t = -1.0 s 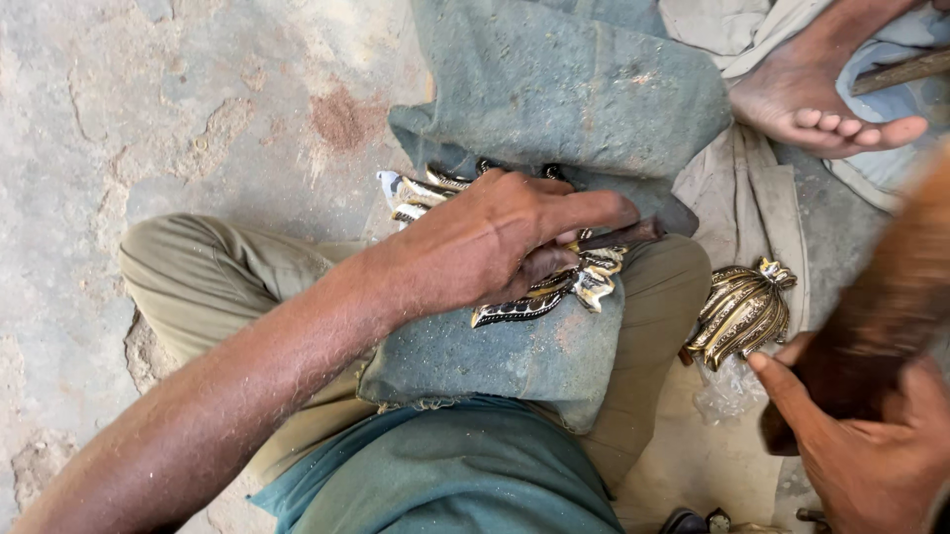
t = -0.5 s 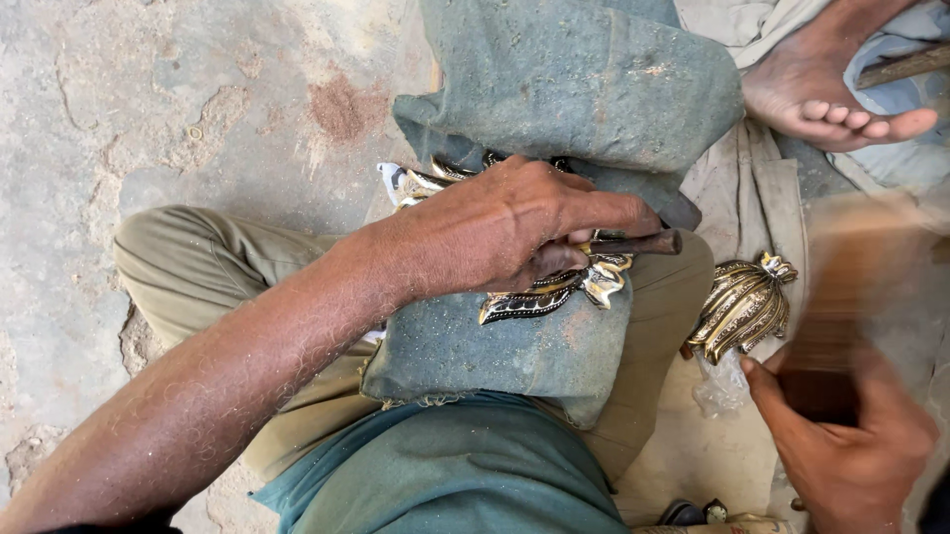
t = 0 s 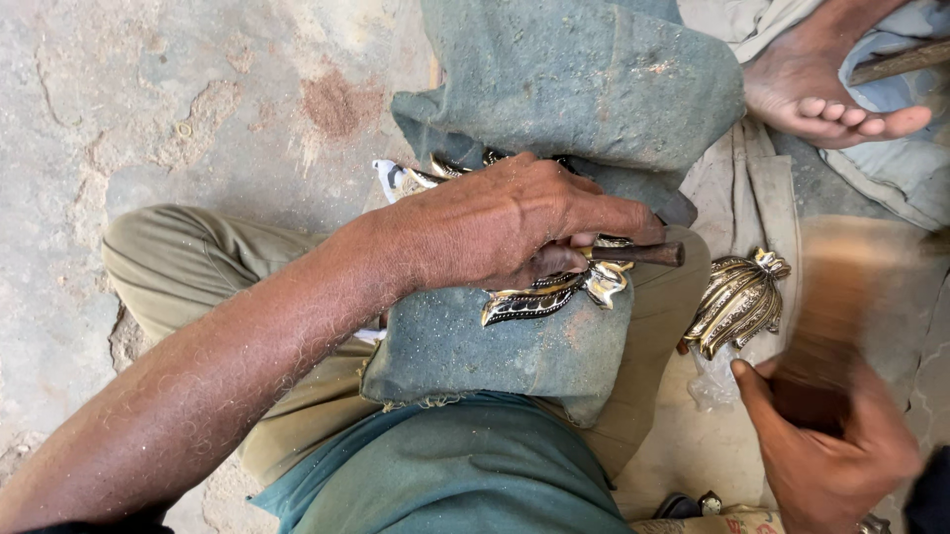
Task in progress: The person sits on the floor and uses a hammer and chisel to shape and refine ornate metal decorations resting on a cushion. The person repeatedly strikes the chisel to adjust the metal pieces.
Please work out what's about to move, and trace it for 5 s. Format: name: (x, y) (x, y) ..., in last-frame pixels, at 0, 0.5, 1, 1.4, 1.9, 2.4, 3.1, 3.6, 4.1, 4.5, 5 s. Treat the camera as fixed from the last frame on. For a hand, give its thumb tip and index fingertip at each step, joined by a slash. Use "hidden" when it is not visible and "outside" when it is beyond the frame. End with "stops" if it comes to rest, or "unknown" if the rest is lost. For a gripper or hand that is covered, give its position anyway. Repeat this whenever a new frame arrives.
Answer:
small dark metal chisel: (631, 254) (357, 110) (311, 204) (329, 198) (351, 210) (321, 247) (486, 172) (489, 175) (478, 163) (479, 172) (452, 178)
flat brown wooden mallet stick: (831, 326) (657, 343) (656, 335) (663, 341) (654, 332) (680, 347) (692, 358) (802, 307) (701, 110) outside (784, 100)
left hand: (580, 265)/(656, 234) (386, 175)/(372, 127) (339, 224)/(315, 208) (355, 219)/(334, 208) (368, 233)/(353, 208) (322, 277)/(325, 243) (482, 223)/(489, 181) (480, 228)/(494, 174) (476, 218)/(480, 146) (472, 228)/(476, 152) (459, 215)/(460, 153)
right hand: (737, 368)/(804, 321) (627, 362)/(657, 317) (626, 339)/(667, 308) (630, 334)/(677, 307) (629, 330)/(676, 300) (646, 330)/(687, 300) (662, 328)/(702, 298) (712, 335)/(754, 280) (763, 205)/(754, 143) (791, 183)/(769, 115) (792, 239)/(821, 154)

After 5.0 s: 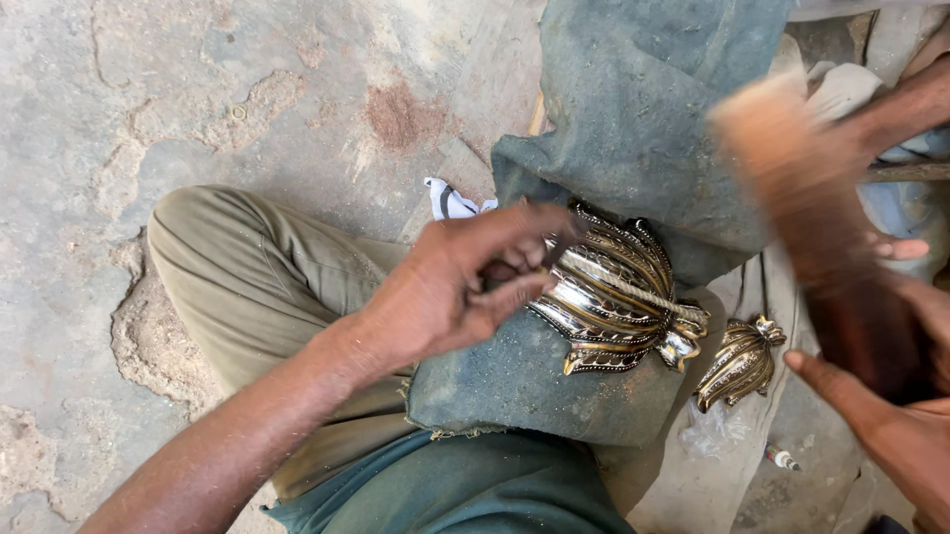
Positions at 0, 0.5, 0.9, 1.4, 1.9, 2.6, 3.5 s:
small dark metal chisel: (555, 249) (608, 263) (612, 279) (612, 272) (607, 273) (603, 270) (589, 282)
flat brown wooden mallet stick: (824, 245) (831, 348) (780, 330) (888, 385) (764, 312) (881, 385) (796, 315)
left hand: (549, 282)/(574, 231) (568, 298)/(626, 245) (570, 312)/(633, 262) (569, 313)/(632, 261) (567, 311)/(630, 261) (566, 304)/(626, 257) (555, 302)/(607, 264)
right hand: (806, 359)/(845, 298) (740, 421)/(781, 356) (759, 396)/(787, 357) (797, 375)/(858, 326) (776, 384)/(808, 348) (802, 363)/(870, 289) (785, 386)/(833, 341)

